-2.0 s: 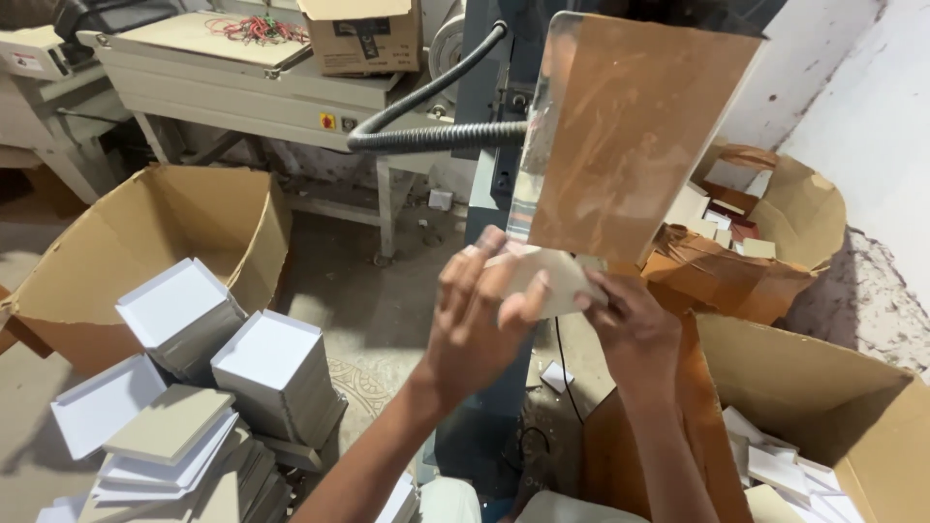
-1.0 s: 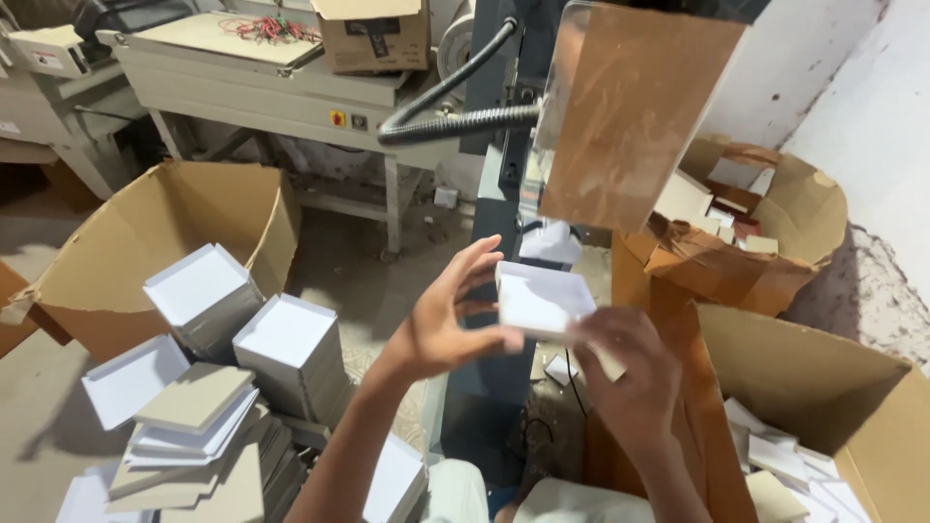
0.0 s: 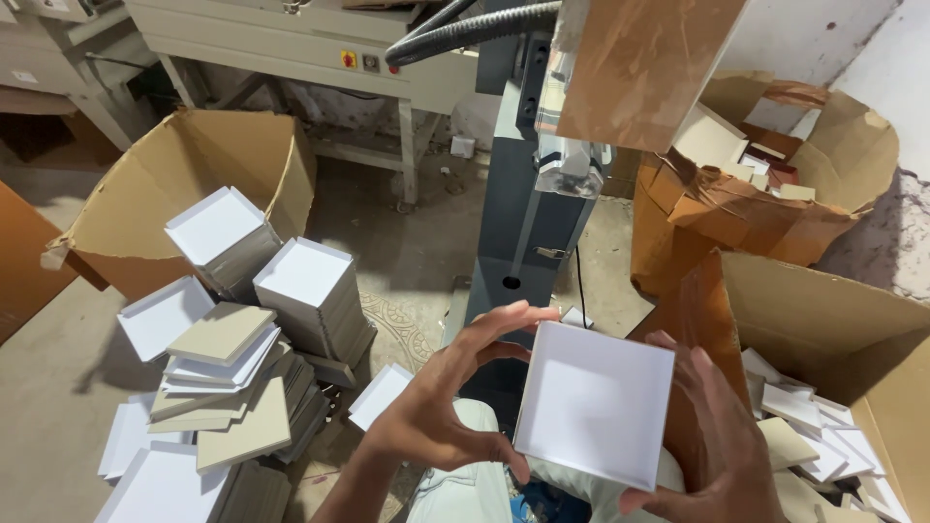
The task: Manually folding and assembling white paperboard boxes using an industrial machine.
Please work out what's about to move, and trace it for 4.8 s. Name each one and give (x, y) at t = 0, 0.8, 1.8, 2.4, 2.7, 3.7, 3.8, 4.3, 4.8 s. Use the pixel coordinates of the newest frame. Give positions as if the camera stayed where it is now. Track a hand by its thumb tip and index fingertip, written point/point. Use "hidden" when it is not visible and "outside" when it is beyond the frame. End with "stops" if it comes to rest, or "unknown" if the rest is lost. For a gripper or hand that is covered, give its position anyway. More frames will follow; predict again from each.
white paperboard box tray: (384, 398) (392, 396) (553, 184) (565, 181) (555, 181) (554, 185) (555, 182) (547, 181) (569, 196)
left hand: (522, 479)/(515, 305) (408, 427)/(408, 425) (515, 169)/(530, 145) (556, 192)/(572, 171) (513, 167)/(523, 144) (511, 174)/(522, 150) (525, 169)/(529, 152) (500, 174)/(517, 149) (534, 225)/(508, 153)
right hand: (623, 502)/(702, 341) (706, 512)/(728, 488) (591, 190)/(597, 168) (589, 208)/(591, 176) (595, 192)/(602, 160) (589, 200)/(600, 172) (595, 204)/(607, 177) (583, 196)/(592, 168) (596, 224)/(608, 196)

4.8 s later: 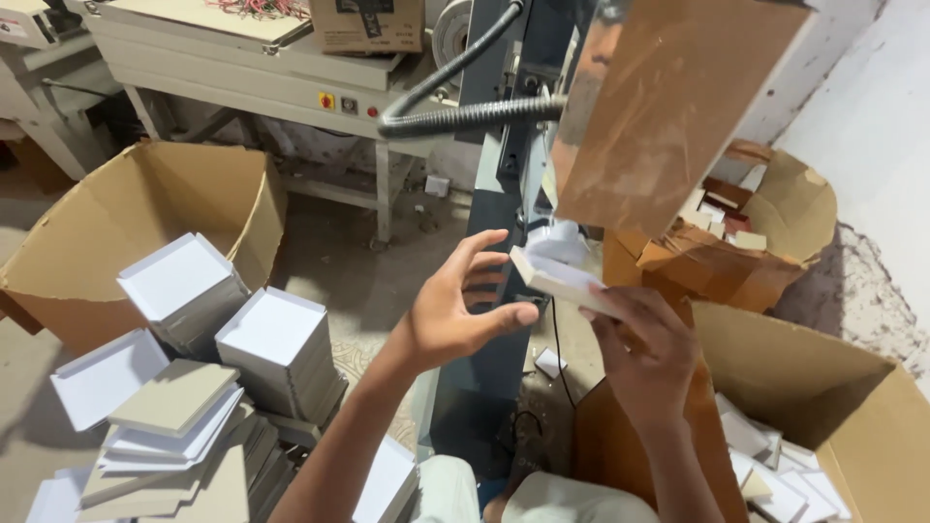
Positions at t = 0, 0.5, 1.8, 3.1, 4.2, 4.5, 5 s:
white paperboard box tray: (564, 283) (559, 381) hidden hidden hidden hidden hidden
white paperboard box tray: (382, 477) (382, 477) (368, 474) (582, 279) (549, 266) (559, 257) (545, 264)
left hand: (528, 315)/(498, 232) (504, 438)/(492, 284) (385, 509)/(386, 501) (547, 285)/(567, 271) (501, 262)/(515, 237) (530, 274)/(534, 256) (494, 258)/(508, 235)
right hand: (590, 310)/(603, 283) (586, 453)/(616, 387) outside (602, 291)/(614, 260) (586, 276)/(590, 250) (581, 290)/(589, 261) (580, 275)/(593, 244)

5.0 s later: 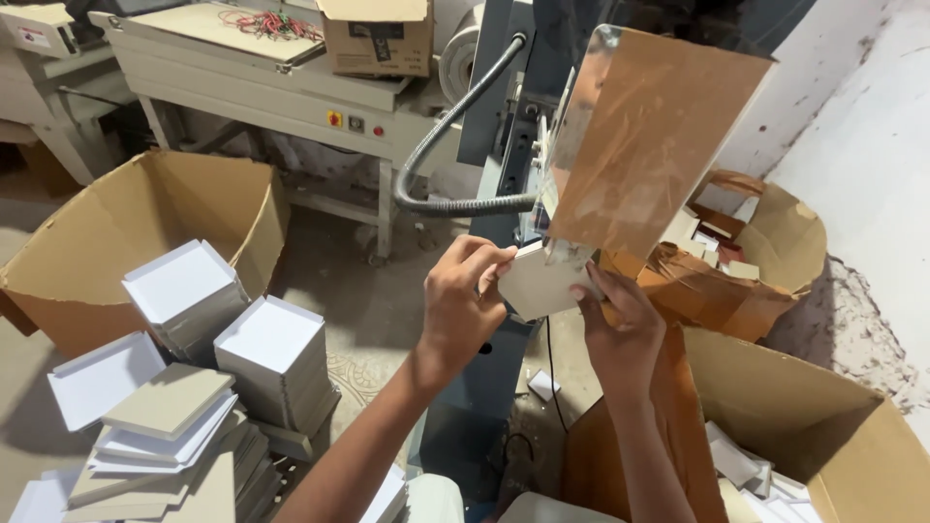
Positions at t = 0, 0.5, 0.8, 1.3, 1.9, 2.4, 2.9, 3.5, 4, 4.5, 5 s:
white paperboard box tray: (543, 279) (563, 361) (578, 453) (651, 505) hidden hidden hidden hidden hidden hidden hidden
white paperboard box tray: (384, 495) (384, 495) (384, 495) (384, 495) (359, 494) (550, 359) (545, 282) (548, 288) (577, 296) (548, 295) (503, 340)
left hand: (496, 272)/(510, 250) (517, 420)/(502, 282) outside/(515, 347) outside/(547, 402) outside (506, 346)/(509, 330) (506, 271)/(526, 250) (506, 269)/(520, 249) (555, 305)/(558, 292) (500, 293)/(520, 275) (454, 346)/(469, 333)
right hand: (576, 292)/(589, 263) (582, 412)/(579, 403) outside/(628, 452) outside/(766, 459) outside (570, 377)/(587, 335) (575, 292)/(585, 270) (582, 295)/(589, 268) (579, 308)/(595, 275) (574, 309)/(588, 282) (561, 267)/(571, 254)

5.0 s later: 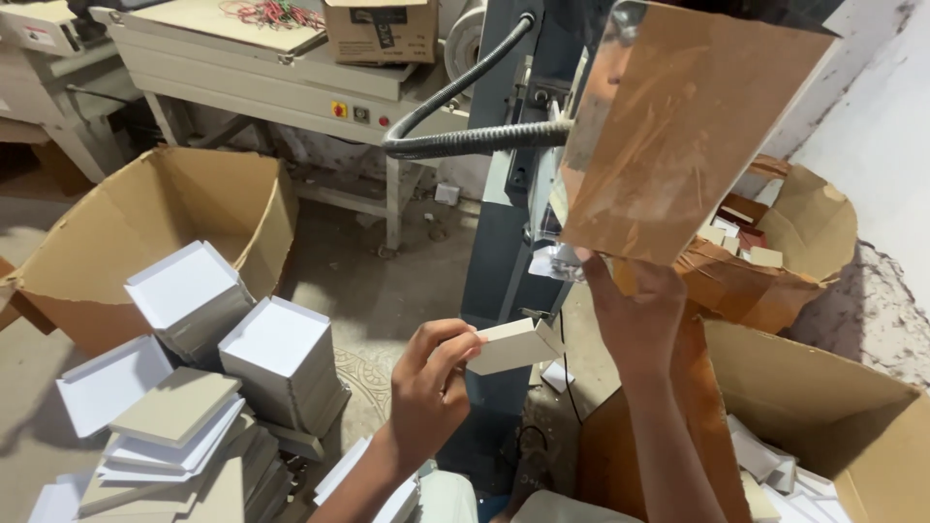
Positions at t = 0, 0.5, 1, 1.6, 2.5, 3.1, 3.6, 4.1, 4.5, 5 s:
white paperboard box tray: (514, 344) (565, 279) (565, 275) (566, 273) (605, 522) (815, 522) hidden hidden hidden hidden
white paperboard box tray: (363, 481) (363, 481) (363, 481) (363, 481) (363, 481) (363, 481) (462, 519) (573, 272) (575, 275) (572, 283)
left hand: (460, 350)/(476, 337) (523, 265)/(534, 240) (520, 261)/(545, 237) (520, 261)/(533, 237) outside/(518, 397) (472, 515)/(454, 446) (420, 521)/(423, 501) (523, 267)/(538, 242) stops
right hand: (579, 260)/(590, 245) (611, 297)/(619, 271) (607, 300)/(616, 272) (604, 284)/(614, 262) outside/(714, 447) outside outside (599, 295)/(615, 266) (599, 294)/(611, 268) (609, 297)/(613, 269)

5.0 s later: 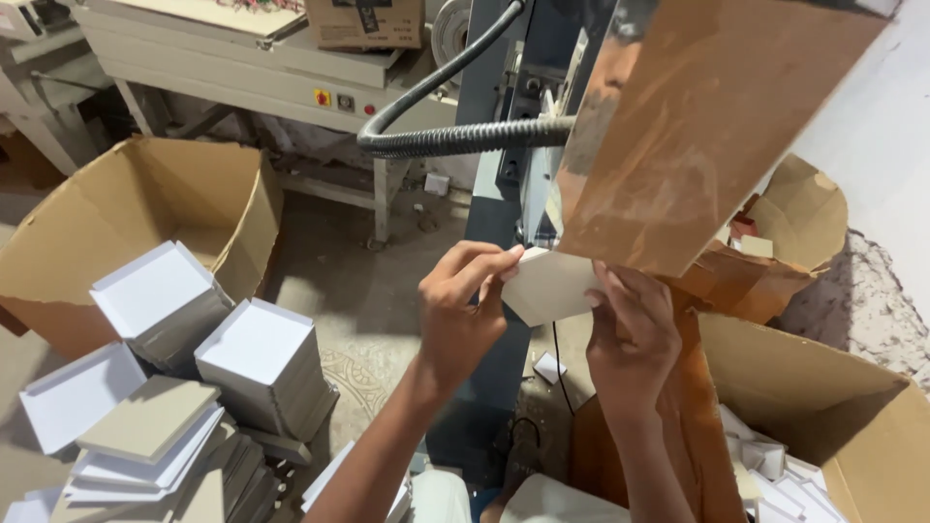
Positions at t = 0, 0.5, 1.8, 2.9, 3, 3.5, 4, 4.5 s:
white paperboard box tray: (549, 286) (585, 297) (527, 395) (554, 257) (565, 267) (628, 306) (566, 269) (628, 428)
left hand: (502, 264)/(517, 242) (541, 298)/(566, 276) (471, 357)/(490, 339) (506, 266)/(524, 236) (507, 266)/(525, 238) (544, 288)/(567, 272) (503, 267)/(519, 244) (522, 414)/(505, 273)
right hand: (593, 292)/(597, 264) (595, 299)/(605, 266) (581, 339)/(574, 317) (606, 281)/(621, 255) (608, 285)/(627, 254) (622, 297)/(689, 239) (599, 280)/(648, 244) (607, 406)/(664, 354)

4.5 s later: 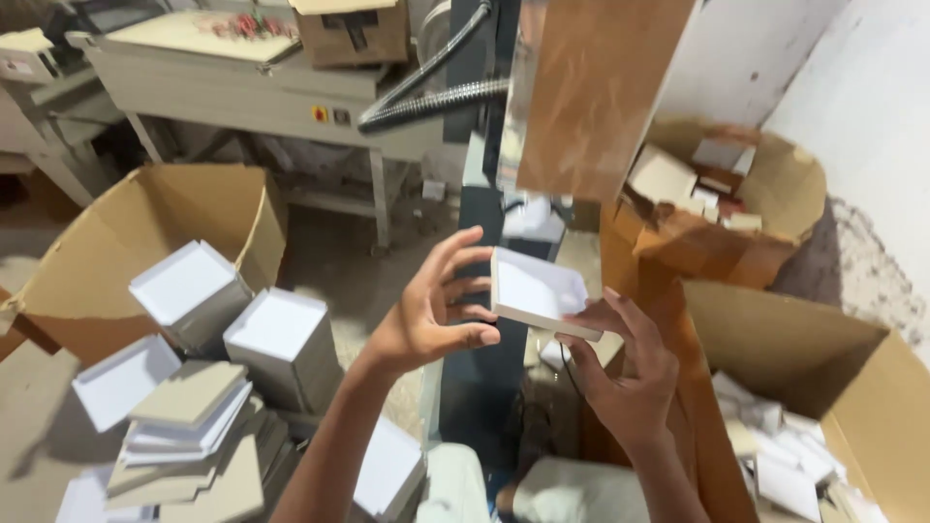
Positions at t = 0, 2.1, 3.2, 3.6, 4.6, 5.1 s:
white paperboard box tray: (385, 466) (391, 457) (550, 240) (536, 230) (558, 225) (544, 235)
left hand: (494, 338)/(477, 232) (416, 481)/(408, 473) (512, 231)/(515, 209) (500, 222)/(515, 203) (541, 229)/(547, 217) (504, 233)/(513, 208)
right hand: (569, 336)/(610, 284) outside/(784, 508) (584, 264)/(597, 229) (574, 255)/(579, 232) (581, 251)/(590, 225) (578, 245)/(587, 221)

